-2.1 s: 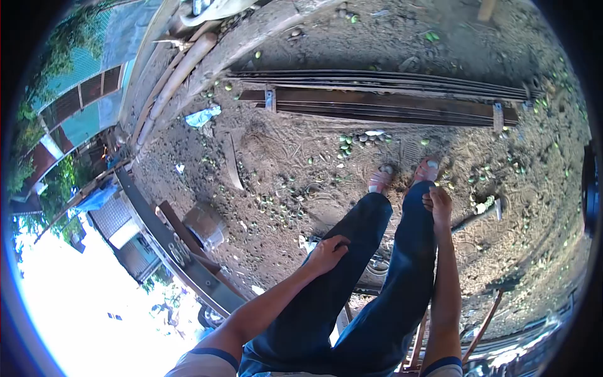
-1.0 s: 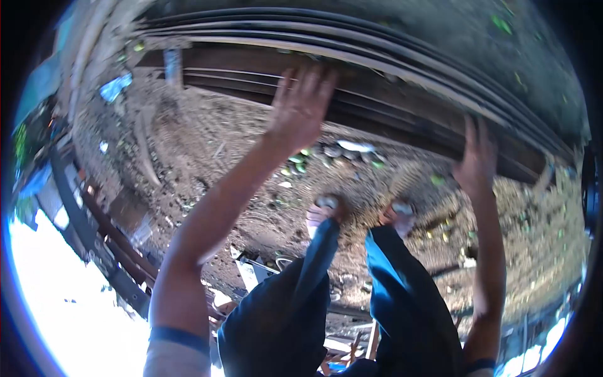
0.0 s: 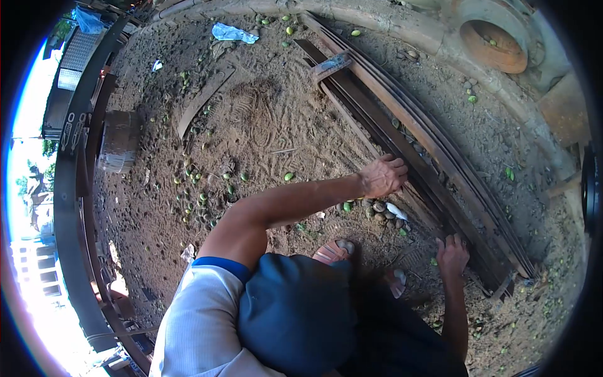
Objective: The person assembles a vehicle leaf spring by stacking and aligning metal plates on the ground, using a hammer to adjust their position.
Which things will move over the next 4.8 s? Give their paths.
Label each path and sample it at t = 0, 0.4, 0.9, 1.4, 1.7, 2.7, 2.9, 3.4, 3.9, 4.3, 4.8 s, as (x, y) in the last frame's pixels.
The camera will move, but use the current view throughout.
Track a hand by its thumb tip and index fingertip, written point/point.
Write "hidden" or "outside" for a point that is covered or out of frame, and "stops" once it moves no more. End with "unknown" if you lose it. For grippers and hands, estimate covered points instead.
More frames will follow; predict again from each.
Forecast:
leaf spring plate with end clamps: (404, 199) (373, 207) (377, 185) (377, 185) (383, 181) (403, 181) (495, 147) (532, 125) (508, 113) (522, 97) (495, 104)
left hand: (399, 190)/(395, 179) (362, 195)/(363, 186) (353, 139)/(342, 135) (364, 128)/(362, 131) (372, 129)/(369, 133) (369, 150)/(370, 158) (411, 75)/(415, 85) (462, 66)/(463, 69) (459, 78)/(460, 80) (464, 63)/(466, 67) (457, 82)/(459, 88)
right hand: (440, 242)/(448, 242) (395, 264)/(403, 266) (417, 253)/(427, 253) (414, 275)/(419, 270) (434, 301)/(437, 294) (477, 292)/(493, 261) (538, 259)/(553, 221) (550, 192)/(549, 164) (535, 190)/(539, 172) (555, 174)/(558, 152) (542, 177)/(544, 153)

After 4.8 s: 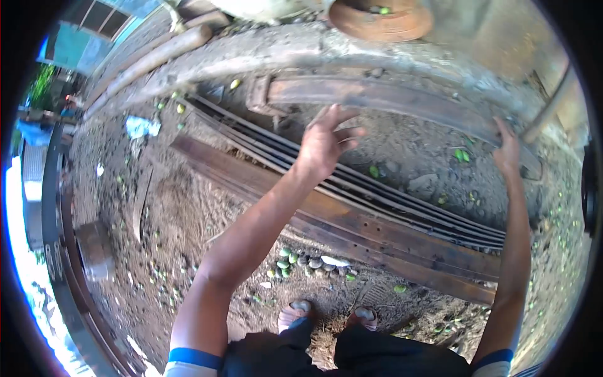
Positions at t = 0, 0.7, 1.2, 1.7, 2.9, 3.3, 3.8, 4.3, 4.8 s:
leaf spring plate with end clamps: (400, 99) (408, 98) (366, 107) stops
short rusty leaf spring plate: (358, 251) (358, 251) (358, 251) (343, 253) (350, 264) (334, 281) (316, 281) (334, 272) (329, 277)
left hand: (332, 104)/(344, 105) (328, 253)/(334, 246) (321, 283)/(327, 278) (257, 220)/(258, 206) (233, 234)/(235, 228) (231, 267)/(227, 252) (211, 254)/(219, 249) (242, 248)/(243, 244) (270, 267)/(268, 264)
right hand: (503, 145)/(496, 114) (494, 154)/(500, 118) (415, 275)/(413, 260) (406, 285)/(410, 266) (431, 295)/(433, 280) (424, 301)/(423, 285) (431, 313)/(424, 295) (417, 299)/(427, 287) (403, 283)/(408, 285)

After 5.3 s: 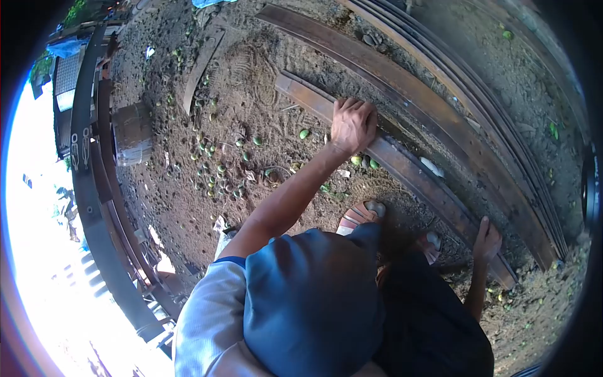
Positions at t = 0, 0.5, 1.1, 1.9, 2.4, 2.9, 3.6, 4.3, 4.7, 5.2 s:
medium rusty leaf spring plate: (441, 135) (441, 135) (441, 135) (441, 135) (441, 135) (441, 135) (441, 135) (431, 122) (409, 129) (412, 130)
left hand: (374, 114)/(372, 113) (370, 117)/(366, 113) (371, 116)/(367, 116) (296, 34)/(293, 28) (298, 41)/(294, 29) (309, 43)/(303, 28) (352, 62)/(352, 56) (358, 68)/(360, 60) (332, 59)/(344, 65) (334, 56)/(352, 68)
right hand: (487, 218)/(485, 227) (486, 217)/(485, 224) (487, 218)/(486, 226) (486, 218)/(485, 227) (486, 217)/(485, 223) (487, 218)/(486, 223) (495, 211)/(499, 211) (504, 214)/(507, 205) (501, 232)/(503, 233) (506, 232)/(507, 222)

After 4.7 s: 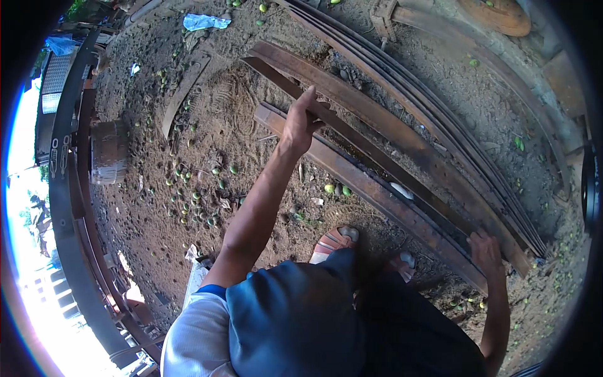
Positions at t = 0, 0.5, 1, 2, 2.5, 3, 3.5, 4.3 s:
medium rusty leaf spring plate: (379, 158) (384, 159) (389, 171) (400, 172) (397, 171) (397, 171) (425, 190) (435, 199)
left hand: (313, 92)/(323, 98) (315, 89)/(330, 100) (309, 130)/(311, 136) (393, 140)/(385, 139) (391, 139)/(384, 137) (370, 136)/(366, 129) (373, 134)/(370, 130) (374, 135)/(372, 130)
right hand: (473, 242)/(476, 242) (478, 242)/(479, 233) (481, 229)/(481, 229) (476, 220)/(476, 223) (479, 217)/(477, 221) (479, 219)/(479, 222) (481, 217)/(477, 227) (480, 217)/(475, 229)

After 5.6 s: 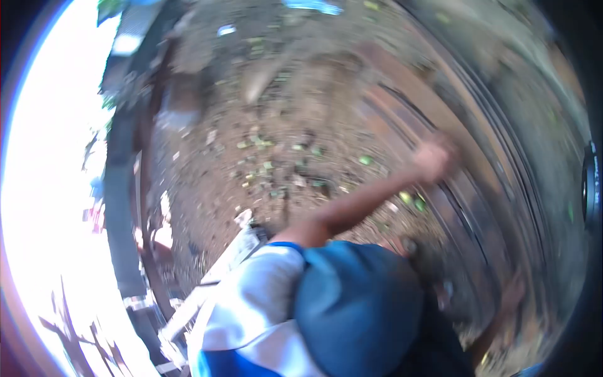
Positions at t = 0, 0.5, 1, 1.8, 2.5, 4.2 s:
left hand: (446, 167)/(450, 156) (455, 163)/(450, 154) (457, 160)/(454, 152) (457, 156)/(455, 149) (459, 156)/(453, 148) (457, 153)/(458, 146)
right hand: (517, 272)/(520, 269) (520, 272)/(509, 289) (514, 279)/(521, 269) (521, 271)/(512, 280) (520, 275)/(512, 285) (504, 288)/(518, 287)

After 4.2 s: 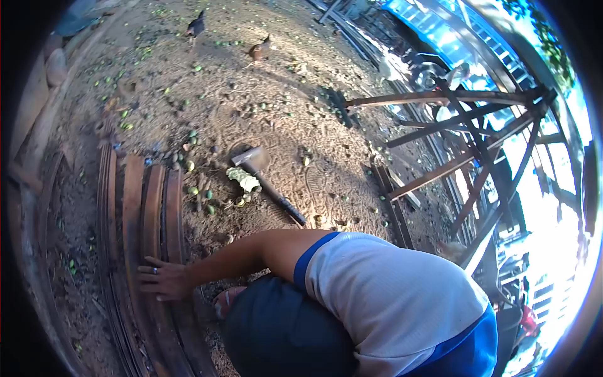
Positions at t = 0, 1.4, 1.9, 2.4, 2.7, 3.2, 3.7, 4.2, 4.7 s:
long rusty leaf spring plate: (135, 302) (157, 341) (152, 341) (145, 339) (142, 339) (147, 333) (165, 337) (161, 336) (161, 335)
left hand: (178, 376)/(174, 376) outside outside outside outside outside outside outside outside
right hand: (159, 301)/(142, 290) (132, 270)/(118, 264) (128, 262)/(120, 251) (127, 254)/(126, 246) (120, 260)/(123, 246) (118, 246)/(121, 238) (114, 255)/(127, 238) (112, 256)/(124, 242) (116, 257)/(122, 249)

